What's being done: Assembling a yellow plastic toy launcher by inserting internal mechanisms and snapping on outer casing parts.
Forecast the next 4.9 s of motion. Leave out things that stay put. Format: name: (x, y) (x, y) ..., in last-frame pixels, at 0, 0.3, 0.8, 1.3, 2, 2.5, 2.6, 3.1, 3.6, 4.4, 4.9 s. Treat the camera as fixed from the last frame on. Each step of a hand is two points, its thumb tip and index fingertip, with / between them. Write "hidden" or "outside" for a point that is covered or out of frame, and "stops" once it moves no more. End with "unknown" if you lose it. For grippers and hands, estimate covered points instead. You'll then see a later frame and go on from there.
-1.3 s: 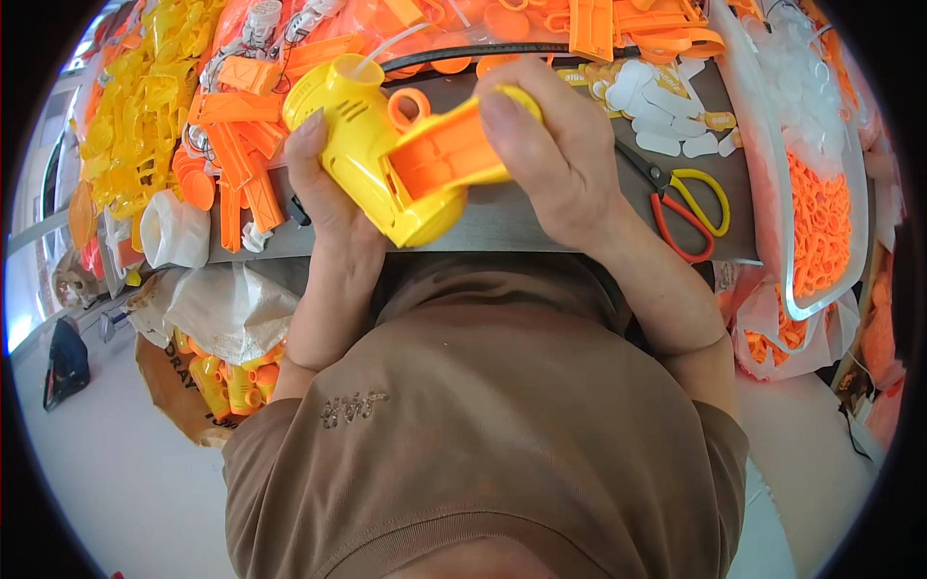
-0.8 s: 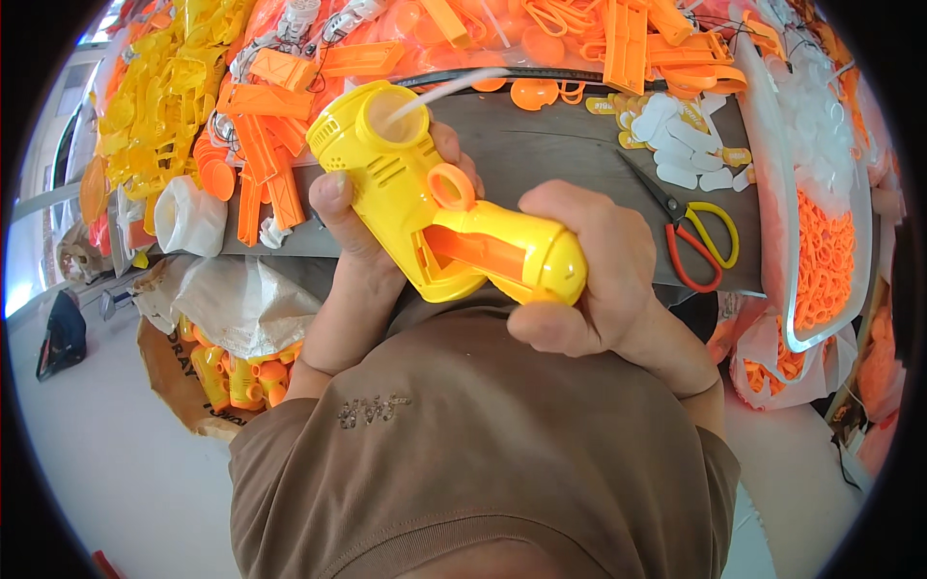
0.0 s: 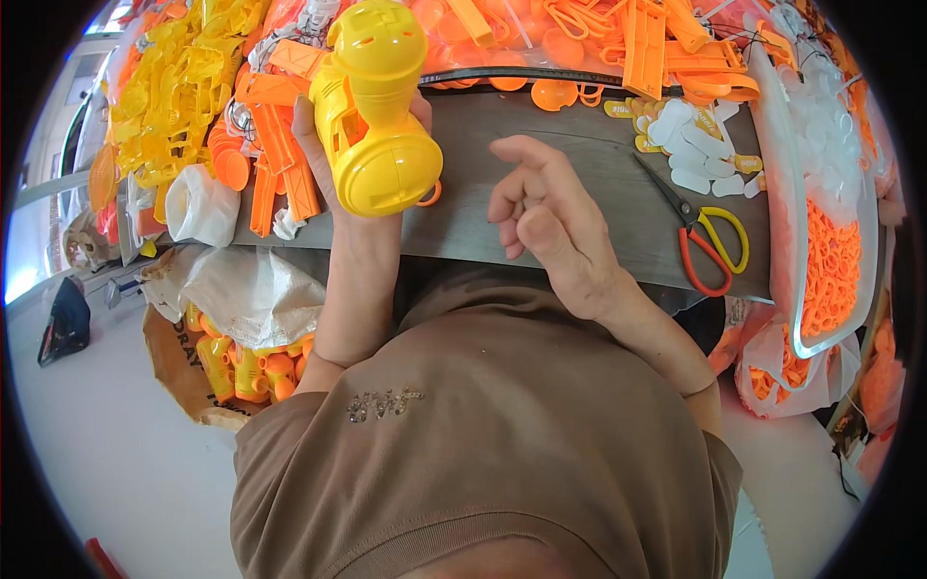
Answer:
yellow toy launcher: (369, 123) (384, 127) (424, 169) (426, 171) (418, 157) (438, 182) (444, 188) (446, 192) (407, 188) (437, 195) (458, 210)
orange domed end cap: (555, 94) (555, 94) (555, 94) (555, 94) (564, 159) (573, 205) (581, 222) (567, 218) (525, 195) (557, 224) (566, 264)
orange oval loop: (591, 94) (591, 94) (591, 94) (591, 94) (591, 94) (591, 94) (591, 94) (591, 94) (591, 94) (572, 142) (566, 143)
small orange ring: hidden hidden hidden hidden hidden hidden hidden hidden hidden (588, 127) (579, 160)
left hand: (293, 103)/(354, 58) (299, 109)/(355, 70) (352, 146)/(393, 87) (380, 153)/(401, 98) (374, 129)/(394, 85) (395, 160)/(427, 103) (400, 165)/(435, 107) (415, 177)/(440, 121) (367, 161)/(392, 115) (408, 171)/(434, 120) (440, 193)/(463, 126)
right hand: (525, 217)/(498, 148) (445, 251)/(465, 144) (552, 207)/(530, 150) (546, 169)/(529, 151) (570, 188)/(558, 166) (567, 232)/(561, 172) (575, 248)/(570, 185) (565, 240)/(555, 190) (526, 125)/(529, 99) (591, 148)/(594, 139) (592, 188)/(598, 179)

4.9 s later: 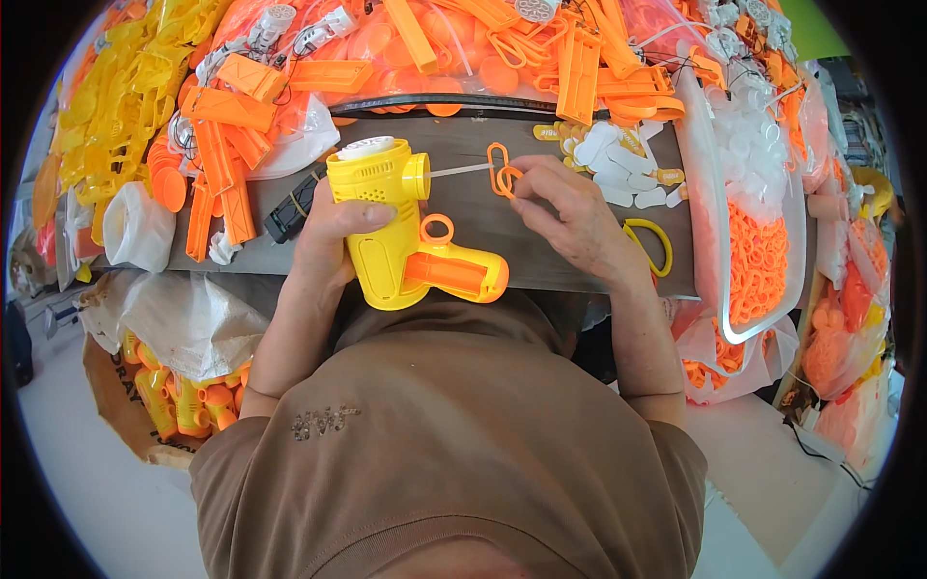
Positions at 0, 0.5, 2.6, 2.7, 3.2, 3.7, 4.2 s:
yellow toy launcher: (394, 232) (416, 240) (494, 265) (492, 262) (488, 271) (495, 288) (496, 287)
orange domed end cap: (500, 278) (509, 287) (552, 332) (551, 329) (533, 328) hidden hidden
small orange ring: (508, 181) (475, 205) (555, 257) (554, 257) (544, 272) (545, 292) (541, 289)
wide orange nozzle collar: hidden hidden (517, 203) (513, 202) (507, 217) (514, 245) (509, 246)
left hand: (379, 215)/(399, 149) (427, 243)/(442, 187) (517, 297)/(534, 200) (517, 296)/(534, 199) (525, 292)/(522, 202) (509, 315)/(523, 205) (503, 315)/(509, 197)
right hand: (520, 206)/(526, 198) (477, 233)/(458, 140) (535, 183)/(491, 171) (533, 188)/(489, 173) (522, 236)/(491, 181) (540, 275)/(491, 228) (551, 274)/(492, 236)

